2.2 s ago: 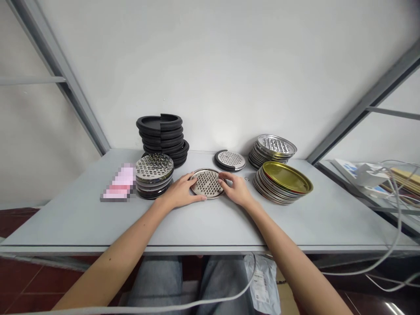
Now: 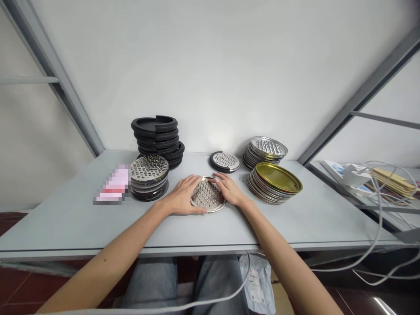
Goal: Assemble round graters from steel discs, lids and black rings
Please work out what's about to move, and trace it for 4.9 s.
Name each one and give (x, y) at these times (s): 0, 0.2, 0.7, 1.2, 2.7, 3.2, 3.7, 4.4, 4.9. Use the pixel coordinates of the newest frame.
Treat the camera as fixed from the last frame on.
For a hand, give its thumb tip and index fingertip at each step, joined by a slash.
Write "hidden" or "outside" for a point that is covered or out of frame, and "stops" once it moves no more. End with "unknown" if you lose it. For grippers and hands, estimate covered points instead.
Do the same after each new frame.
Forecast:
perforated steel disc: (208, 194) (208, 194) (209, 194) (208, 195) (208, 196) (208, 195) (208, 195) (207, 186) (203, 186)
shallow round steel tray: (208, 195) (208, 195) (209, 195) (208, 195) (208, 196) (208, 195) (208, 196) (207, 187) (203, 186)

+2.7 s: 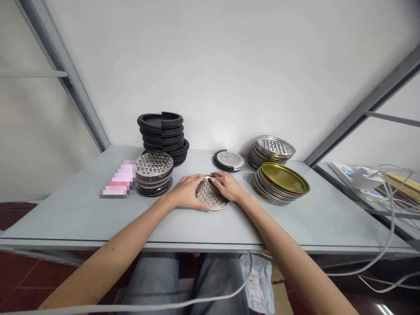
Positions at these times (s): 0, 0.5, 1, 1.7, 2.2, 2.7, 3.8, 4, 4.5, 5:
perforated steel disc: (211, 193) (212, 192) (211, 193) (211, 184) (207, 184) stops
shallow round steel tray: (211, 194) (212, 193) (211, 194) (211, 185) (207, 184) stops
right hand: (212, 179)/(207, 180) (218, 174)/(209, 176) (215, 177)/(208, 179) (223, 170)/(214, 171) (222, 172)/(217, 175) (216, 181)/(213, 177) (218, 179)/(215, 177) (225, 170)/(221, 167) (268, 150)/(267, 148) (275, 145)/(270, 147)

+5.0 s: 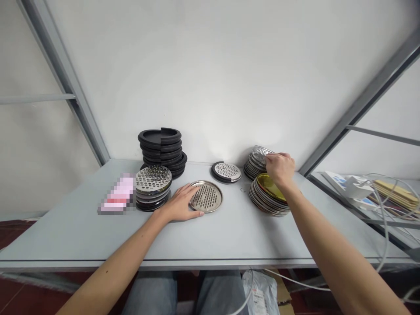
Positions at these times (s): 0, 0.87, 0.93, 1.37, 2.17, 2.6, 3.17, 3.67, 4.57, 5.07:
perforated steel lid: (268, 156) (271, 153) (271, 153) (268, 157) (268, 156) (269, 157) (270, 157) (268, 154) (269, 153) (249, 146)
right hand: (268, 158)/(264, 159) (271, 155)/(267, 157) (271, 156)/(267, 157) (267, 161)/(264, 165) (270, 158)/(263, 159) (261, 165)/(258, 166) (262, 166)/(264, 166) (268, 159)/(269, 158) (271, 163)/(269, 164) (261, 155)/(261, 153)

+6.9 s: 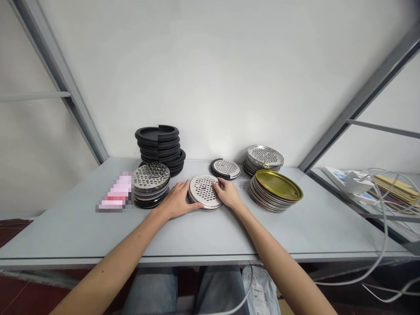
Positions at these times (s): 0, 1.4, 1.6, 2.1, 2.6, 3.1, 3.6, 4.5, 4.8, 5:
shallow round steel tray: (204, 200) hidden hidden hidden (205, 183) (204, 182) (206, 176) (205, 186) (207, 181) (206, 180)
perforated steel lid: (206, 190) (205, 192) (204, 192) (204, 193) (204, 179) (203, 177) (206, 163) (205, 181) (206, 170) (206, 173)
left hand: (202, 206)/(196, 183) (202, 206)/(193, 186) (201, 205)/(193, 185) (202, 211)/(199, 182) (193, 185)/(196, 181) (193, 185)/(194, 179) (194, 181)/(193, 175) (194, 187)/(197, 180) (195, 182)/(194, 177) (195, 184)/(192, 170)
right hand: (213, 182)/(214, 187) (212, 184)/(212, 178) (210, 185)/(211, 179) (209, 187)/(212, 179) (220, 175)/(212, 170) (213, 183)/(216, 175) (217, 179)/(215, 175) (211, 186)/(212, 169) (220, 178)/(219, 169) (217, 181)/(217, 173)

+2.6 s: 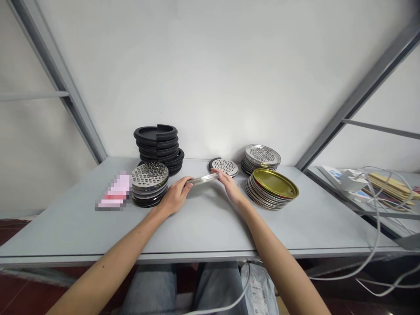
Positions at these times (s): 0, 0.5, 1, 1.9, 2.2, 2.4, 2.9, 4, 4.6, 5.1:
perforated steel lid: (203, 178) (202, 176) (204, 162) (203, 179) (205, 169) (204, 172) (204, 182) (206, 176) (202, 179) (204, 174)
left hand: (192, 183)/(195, 179) (192, 184)/(193, 177) (192, 179)/(192, 174) (193, 186)/(196, 179) (193, 181)/(193, 176) (194, 183)/(191, 169) (196, 187)/(200, 179) (190, 185)/(197, 177) (193, 190)/(202, 178) (195, 185)/(198, 178)
right hand: (218, 173)/(211, 169) (212, 182)/(215, 174) (216, 178)/(214, 174) (210, 185)/(211, 168) (218, 177)/(217, 168) (215, 180)/(215, 172) (206, 188)/(208, 171) (211, 184)/(213, 166) (211, 184)/(206, 181) (215, 181)/(217, 170)

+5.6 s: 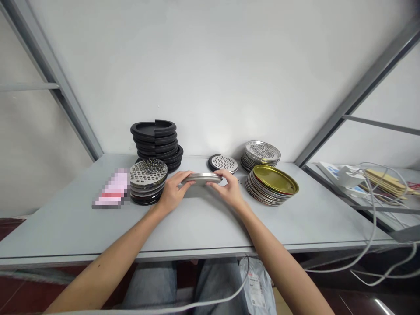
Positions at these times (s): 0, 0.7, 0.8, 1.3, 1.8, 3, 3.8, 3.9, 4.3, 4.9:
perforated steel lid: (203, 176) (207, 178) (207, 179) (204, 185) (205, 187) (220, 190) stops
black round holder with half rim: (154, 129) (154, 129) (154, 129) (154, 129) (154, 129) (154, 129) (160, 124) (167, 123) (200, 138) (199, 177)
left hand: (193, 181)/(195, 174) (193, 181)/(189, 164) (196, 185)/(194, 170) (202, 199)/(196, 179) (201, 197)/(199, 182) (149, 136)/(149, 126) (151, 138)/(154, 133) (151, 138)/(154, 133) (163, 144)/(166, 131) (176, 182)/(187, 180)
right hand: (208, 183)/(212, 176) (217, 183)/(213, 173) (216, 188)/(210, 181) (210, 204)/(204, 190) (212, 191)/(211, 179) (193, 156)/(188, 141) (171, 131)/(168, 127) (177, 128)/(175, 125) (219, 155)/(213, 146) (222, 181)/(213, 167)

